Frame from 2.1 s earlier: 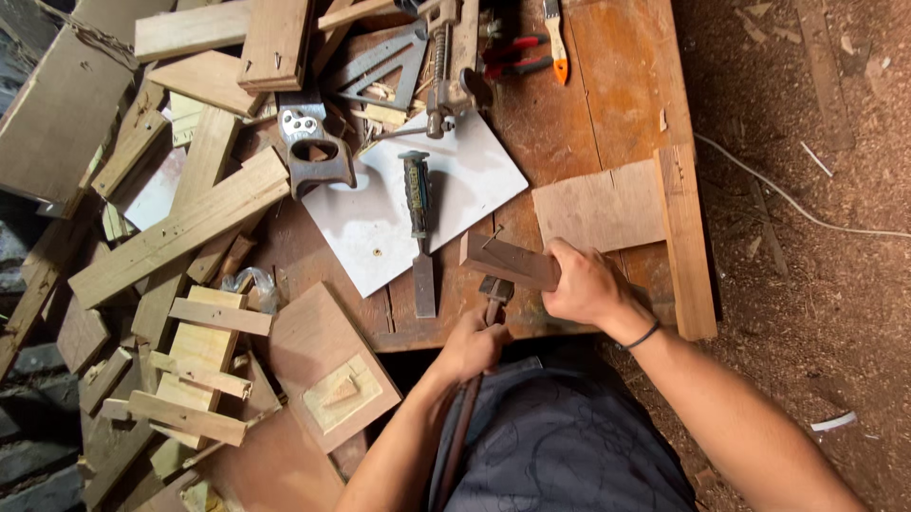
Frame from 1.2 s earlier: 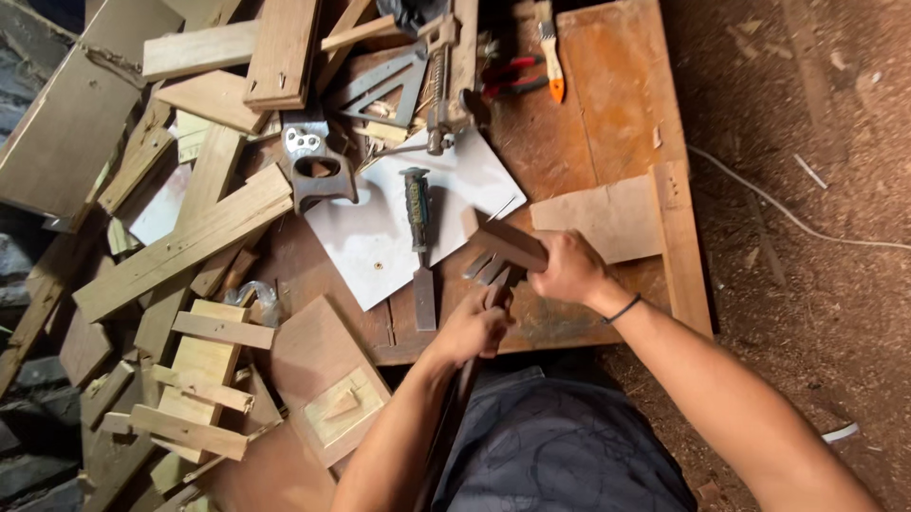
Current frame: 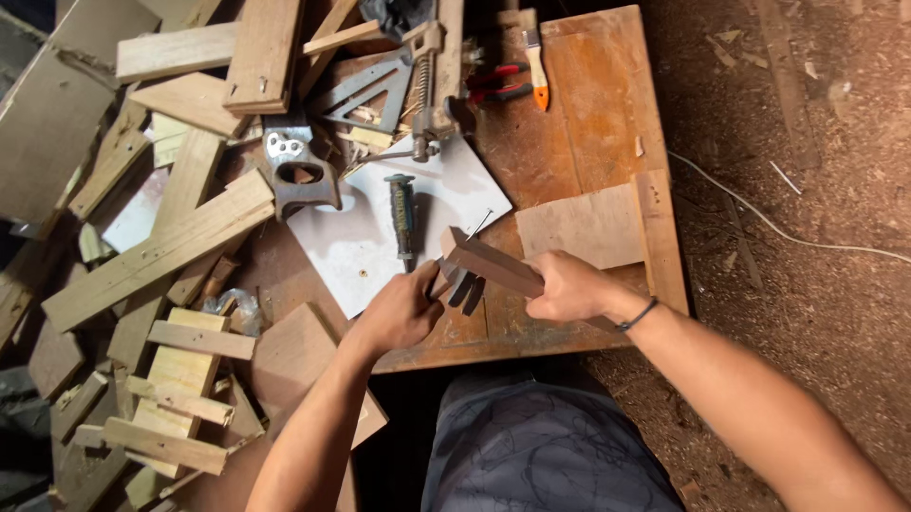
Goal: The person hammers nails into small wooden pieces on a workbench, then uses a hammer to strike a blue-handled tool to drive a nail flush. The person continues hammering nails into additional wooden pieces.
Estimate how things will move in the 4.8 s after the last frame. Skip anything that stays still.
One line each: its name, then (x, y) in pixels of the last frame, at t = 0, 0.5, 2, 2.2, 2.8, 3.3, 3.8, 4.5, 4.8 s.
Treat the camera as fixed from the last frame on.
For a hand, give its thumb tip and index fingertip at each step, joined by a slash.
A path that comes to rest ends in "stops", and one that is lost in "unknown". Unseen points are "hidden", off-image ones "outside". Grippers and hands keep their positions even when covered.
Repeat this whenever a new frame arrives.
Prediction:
claw hammer with wooden handle: (384, 341) (429, 351) (437, 343) (446, 347) (441, 345) (433, 353) (457, 372) stops
dark wooden strip with nails: (527, 280) (535, 261) (520, 239) (520, 239) (532, 254) (502, 254) (498, 284) (503, 279) (495, 275)
left hand: (435, 305)/(433, 288) (471, 317)/(467, 303) (465, 323)/(460, 298) (480, 320)/(468, 305) (470, 314)/(463, 293) (472, 299)/(467, 269) (473, 329)/(465, 314) (468, 334)/(459, 329) (468, 333)/(460, 333)
right hand: (540, 310)/(543, 299) (541, 287)/(547, 283) (514, 254)/(516, 251) (521, 255)/(507, 241) (525, 266)/(506, 259) (509, 266)/(485, 257) (499, 294)/(489, 286) (461, 296)/(495, 276) (450, 295)/(493, 277)

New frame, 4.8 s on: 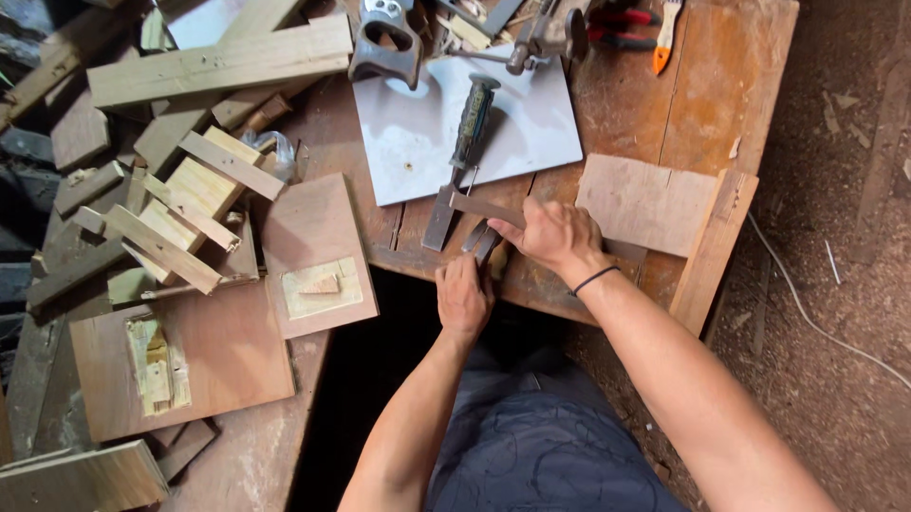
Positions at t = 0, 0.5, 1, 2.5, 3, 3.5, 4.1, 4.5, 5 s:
claw hammer with wooden handle: (464, 302) (464, 293) (458, 302) (421, 166) (592, 155) (652, 193) (622, 195) (637, 195) (605, 199)
dark wooden strip with nails: (541, 225) (539, 216) (602, 229) (577, 129) (575, 86) (554, 126) (572, 115) (562, 116) (572, 102)
left hand: (488, 272)/(479, 268) (488, 264)/(482, 261) (482, 304)/(494, 255) (404, 219)/(415, 206) (609, 177)/(627, 158) (510, 149)/(496, 155) (512, 119)/(512, 123) (517, 113)/(513, 120) (513, 111)/(516, 118)
right hand: (491, 226)/(537, 227) (504, 219)/(549, 226) (546, 215)/(587, 222) (551, 154)/(552, 117) (621, 60)/(590, 86) (618, 111)/(620, 127) (568, 113)/(594, 112) (585, 106)/(602, 105) (566, 131)/(583, 141)

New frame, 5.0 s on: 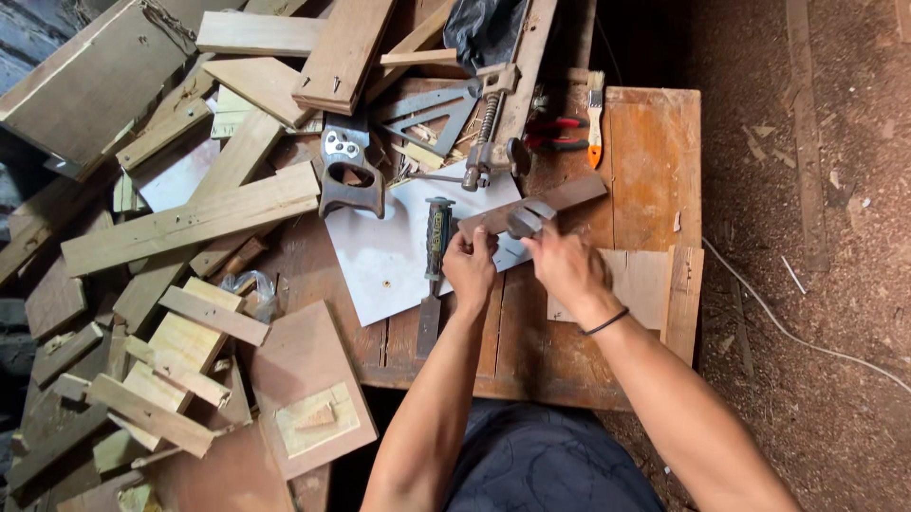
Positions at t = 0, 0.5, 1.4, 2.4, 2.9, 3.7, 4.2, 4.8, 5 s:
claw hammer with wooden handle: (581, 292) (597, 296) (618, 367) (627, 371) (630, 369) (664, 329) (630, 294) (647, 243) (648, 237)
dark wooden strip with nails: (532, 208) (528, 197) (541, 205) (545, 229) (548, 240) (544, 241) (549, 238) stops
left hand: (482, 223)/(485, 225) (480, 231)/(481, 230) (495, 228)/(471, 229) (496, 271)/(490, 255) (506, 294)/(495, 257) (512, 282)/(494, 252) (515, 282)/(495, 255) (522, 287)/(479, 241) (526, 288)/(469, 234)
right hand: (532, 237)/(549, 241) (541, 230)/(558, 220) (567, 298)/(592, 263) (582, 301)/(600, 264) (584, 297)/(599, 263) (571, 272)/(549, 238) (549, 244)/(512, 221) (533, 256)/(538, 251) (533, 256)/(541, 250)

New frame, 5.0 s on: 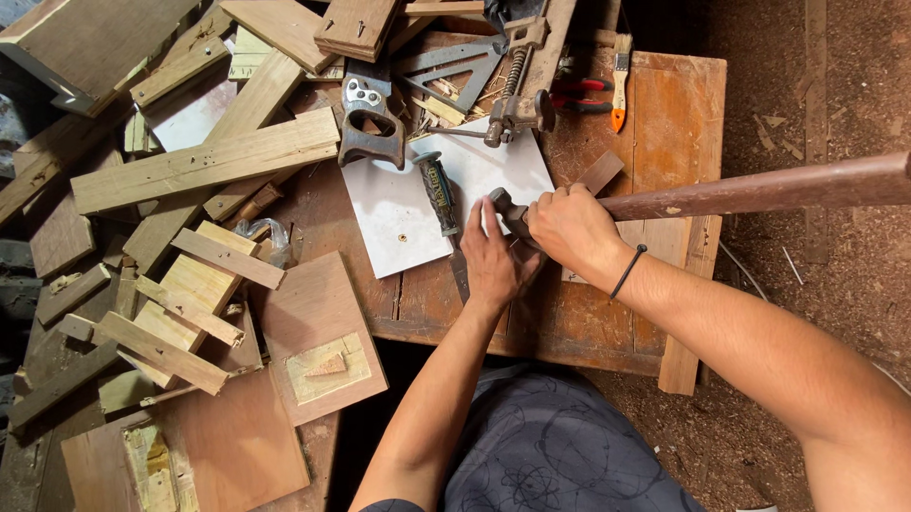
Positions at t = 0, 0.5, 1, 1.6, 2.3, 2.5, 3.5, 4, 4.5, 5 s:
claw hammer with wooden handle: (662, 203) (655, 187) (638, 181) (617, 170) (642, 149) (638, 153) (660, 145) (684, 179) (699, 235) (790, 313)
dark wooden strip with nails: (564, 202) (572, 207) (567, 204) (535, 240) (539, 245) (528, 248) (539, 262) (524, 260) (523, 287) (567, 320)
left hand: (536, 257)/(484, 197) (530, 255)/(510, 199) (532, 257)/(511, 202) (530, 253)/(481, 202) (491, 206)/(530, 205) (485, 202)/(527, 212) (515, 199)/(537, 219) (516, 208)/(533, 216) (528, 220)/(539, 242) (607, 252)/(606, 267)
right hand: (547, 221)/(554, 215) (554, 213)/(561, 203) (561, 245)/(561, 246) (535, 196)/(544, 209) (582, 143)/(588, 161) (574, 162)/(581, 170) (611, 149)/(617, 165) (777, 125)/(748, 174) (714, 206)/(704, 241) outside/(902, 338)

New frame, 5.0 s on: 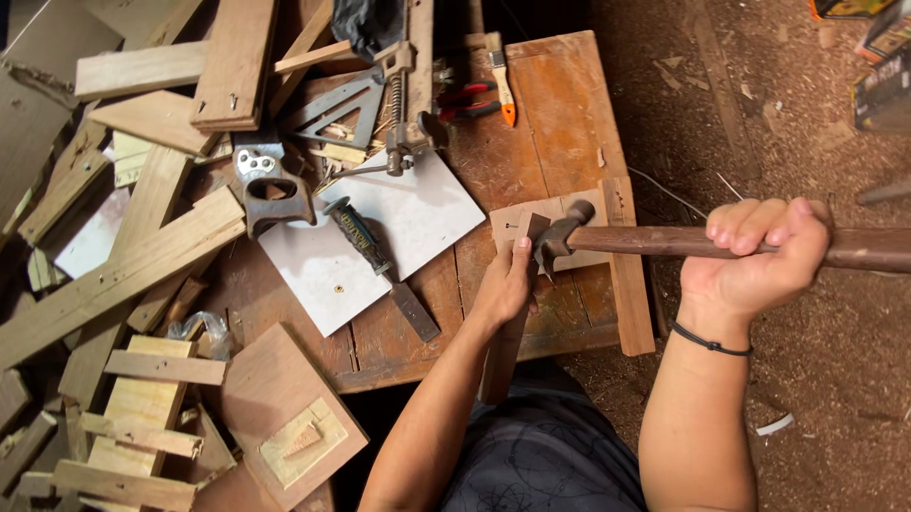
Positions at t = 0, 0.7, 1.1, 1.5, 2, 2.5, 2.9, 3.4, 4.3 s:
claw hammer with wooden handle: (690, 242) (688, 324) (676, 397) (662, 472) (696, 421) (573, 214) (492, 176) (451, 142) (424, 150)
dark wooden strip with nails: (512, 310) (521, 330) (525, 364) (511, 379) (508, 362) (462, 332) (472, 336) (456, 295) (458, 286)
left hand: (524, 237)/(533, 248) (547, 260)/(558, 274) (530, 296)/(549, 305) (493, 329)/(522, 338) (489, 307)/(516, 315) (445, 262)/(464, 260) (452, 280)/(456, 257) (467, 263)/(422, 251) (456, 278)/(414, 262)
right hand: (805, 204)/(781, 235) (794, 379)/(794, 386) (732, 468)/(751, 475) outside (713, 489)/(743, 466) (546, 208)/(572, 220) (461, 176)/(474, 186) (414, 173)/(422, 192) (402, 164)/(404, 171)

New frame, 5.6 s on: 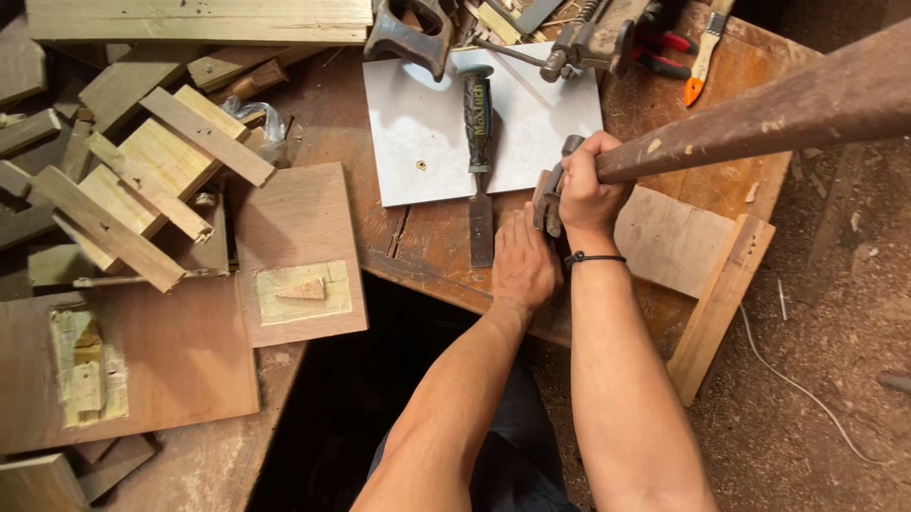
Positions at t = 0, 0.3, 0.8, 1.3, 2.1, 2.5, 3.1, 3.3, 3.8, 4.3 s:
claw hammer with wooden handle: (648, 154) (644, 142) (656, 144) (665, 156) (676, 131) (685, 150) (772, 182) (773, 181) (777, 137) (774, 122)
dark wooden strip with nails: (541, 256) (544, 253) (538, 250) (536, 249) (537, 227) (536, 239) (530, 266) (532, 254) (527, 187) (525, 183)
left hand: (542, 243)/(523, 199) (545, 243)/(525, 200) (543, 241)/(527, 198) (544, 247)/(526, 195) (537, 244)/(530, 197) (541, 243)/(524, 193) (559, 227)/(540, 204) (554, 197)/(549, 200) (554, 147)/(542, 113) (562, 138)/(546, 107)
right hand: (579, 145)/(571, 164) (579, 152)/(576, 168) (640, 126)/(670, 108) (679, 103)/(791, 65) (766, 38)/(729, 109) (803, 49)/(788, 112) (875, 125)/(852, 174) outside/(898, 216) outside outside

